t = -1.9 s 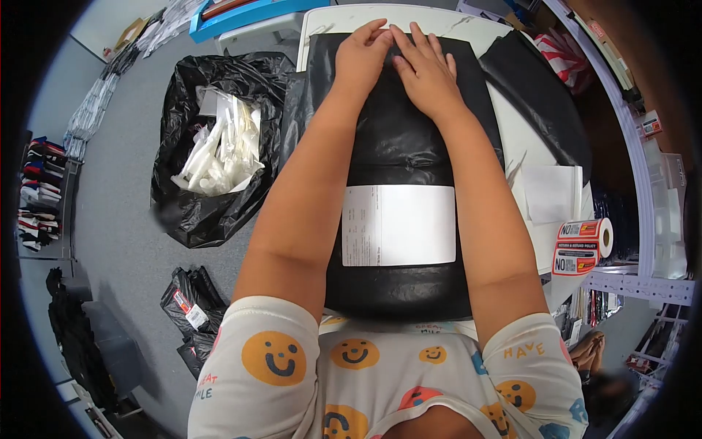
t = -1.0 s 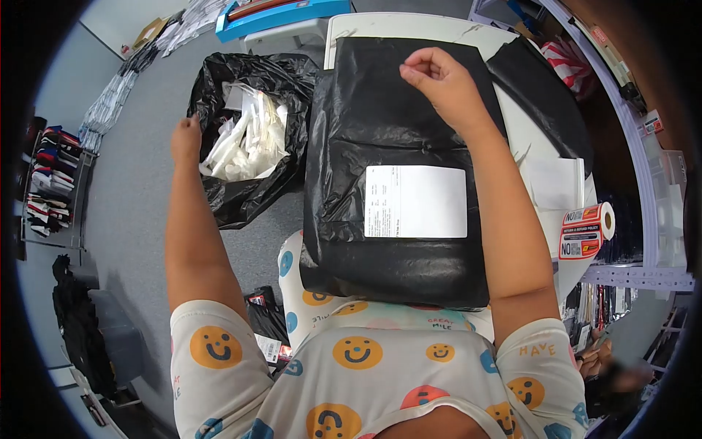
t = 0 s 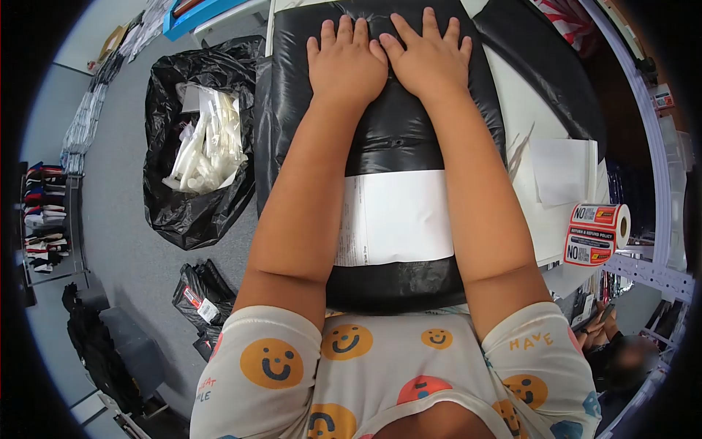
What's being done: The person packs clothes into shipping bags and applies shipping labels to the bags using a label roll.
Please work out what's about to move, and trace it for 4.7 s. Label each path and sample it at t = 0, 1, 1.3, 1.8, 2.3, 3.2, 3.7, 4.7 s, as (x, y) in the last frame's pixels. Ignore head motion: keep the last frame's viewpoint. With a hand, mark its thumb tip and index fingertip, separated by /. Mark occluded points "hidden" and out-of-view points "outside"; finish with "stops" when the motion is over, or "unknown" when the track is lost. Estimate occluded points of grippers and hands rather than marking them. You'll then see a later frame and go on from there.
black plastic shipping bag with clothes: (388, 119) (389, 122) (388, 122) (388, 129) (386, 144) (393, 147) (389, 140) (380, 112)
left hand: (373, 43)/(358, 17) (373, 80)/(369, 51) (374, 120)/(368, 84) (376, 121)/(370, 85) (317, 257)/(331, 219) (294, 261)/(301, 246) (285, 248)/(302, 239) (288, 185)/(267, 199)
right hand: (388, 37)/(402, 13) (392, 38)/(403, 16) (401, 110)/(411, 75) (403, 109)/(409, 77) (467, 231)/(463, 189) (492, 264)/(501, 217) (507, 230)/(479, 197) (485, 174)/(489, 148)

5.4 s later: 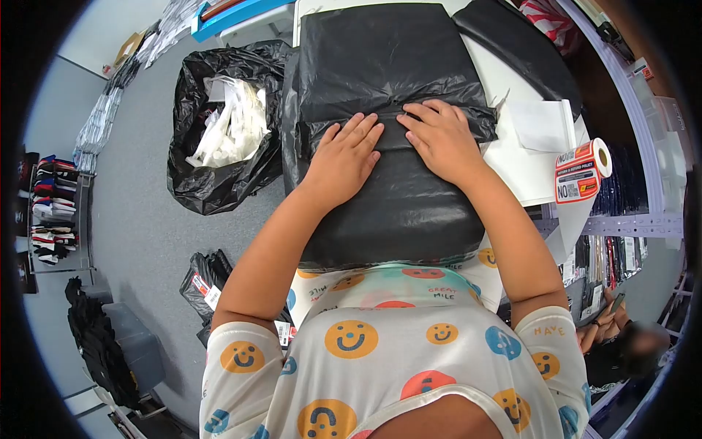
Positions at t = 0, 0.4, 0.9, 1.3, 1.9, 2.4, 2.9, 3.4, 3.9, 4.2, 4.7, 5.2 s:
black plastic shipping bag with clothes: (389, 79) (388, 77) (388, 68) (387, 70) (383, 71) (385, 73) (387, 68) (389, 67) (389, 64) (389, 59) (388, 58) (385, 54)
left hand: (375, 153)/(380, 126) (366, 154)/(369, 126) (314, 149)/(319, 123) (323, 146)/(322, 131) (381, 143)/(387, 114) (332, 154)/(325, 123) (314, 150)/(319, 128) (313, 161)/(317, 127) (302, 139)/(311, 120) (288, 123)/(300, 112) (294, 73)/(293, 76) (298, 64)/(295, 75)
right hand: (412, 135)/(404, 117) (421, 142)/(417, 118) (484, 132)/(472, 108) (467, 127)/(460, 110) (393, 135)/(391, 112) (439, 143)/(447, 109) (483, 144)/(471, 108) (484, 133)/(476, 109) (492, 116)/(487, 105) (489, 106)/(484, 99) (484, 68)/(485, 70) (475, 51)/(478, 61)

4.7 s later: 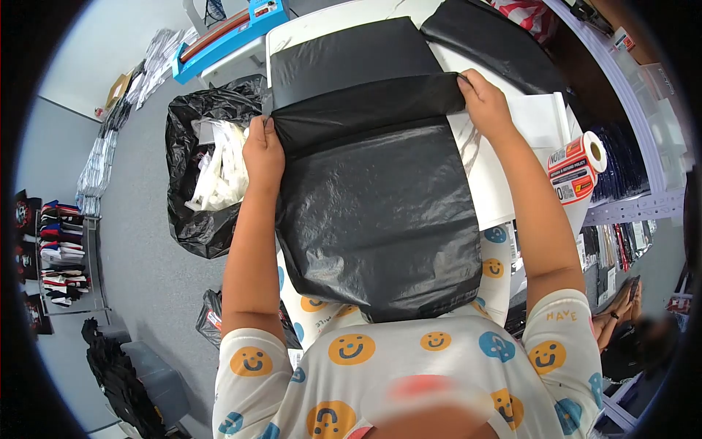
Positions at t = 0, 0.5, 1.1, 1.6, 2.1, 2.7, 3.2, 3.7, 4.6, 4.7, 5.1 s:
black plastic shipping bag with clothes: (360, 86) (358, 81) (352, 79) (354, 77) (366, 112) (363, 189) (374, 174) (380, 172) (323, 285) stops
white printed shipping label: (537, 121) (537, 121) (537, 121) (537, 121) (537, 121) (537, 121) (537, 121) (555, 122) (497, 196) (451, 336) (353, 434)
curled white label backing paper: hidden hidden hidden hidden hidden hidden hidden hidden (539, 143) (492, 219) (327, 269)
left hand: (268, 119)/(269, 120) (272, 107)/(272, 117) (278, 107)/(272, 119) (275, 100)/(272, 116) (253, 154)/(259, 169) (291, 221)/(284, 229) (367, 196)/(362, 162) (368, 193)/(362, 159) (330, 224)/(349, 201) (396, 325)/(475, 362) (372, 423)/(358, 426)
right hand: (458, 80)/(460, 81) (447, 62)/(452, 71) (444, 68)/(449, 78) (445, 61)/(451, 69) (497, 93)/(496, 104) (413, 195)/(424, 188) (418, 181)/(429, 145) (510, 119)/(511, 92) (560, 124)/(537, 96) (499, 287)/(470, 239) outside

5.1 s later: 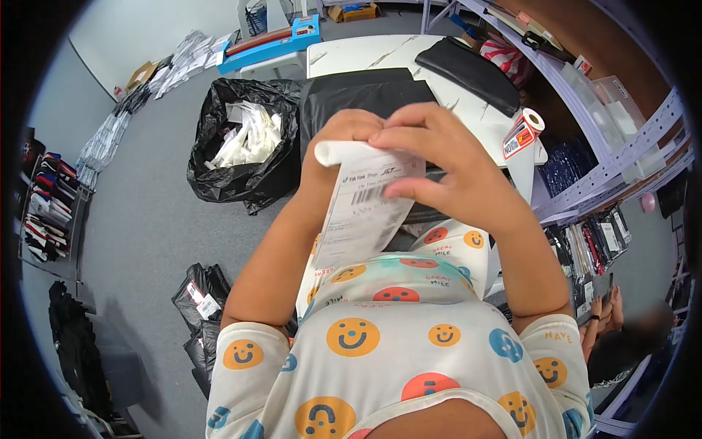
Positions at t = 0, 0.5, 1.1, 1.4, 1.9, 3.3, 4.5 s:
black plastic shipping bag with clothes: (367, 101) (367, 101) (377, 124) (377, 122) (376, 140) (359, 130) (399, 121)
white printed shipping label: (364, 203) (408, 115) (559, 82) (581, 83) (365, 105) (353, 128) (350, 130)
curled white label backing paper: (346, 153) (287, 140) (212, 155) stops
left hand: (383, 169)/(378, 143) (283, 142)/(280, 136) (381, 141)/(376, 135) (378, 130)/(374, 127) (380, 122)/(377, 98) (357, 121)/(354, 102) (402, 133)/(399, 113)
right hand: (397, 185)/(382, 140) (475, 115)/(480, 116) (573, 111)/(570, 101) (554, 98)/(547, 85) (390, 108)/(390, 106) (380, 123)/(387, 121) (486, 110)/(488, 113)

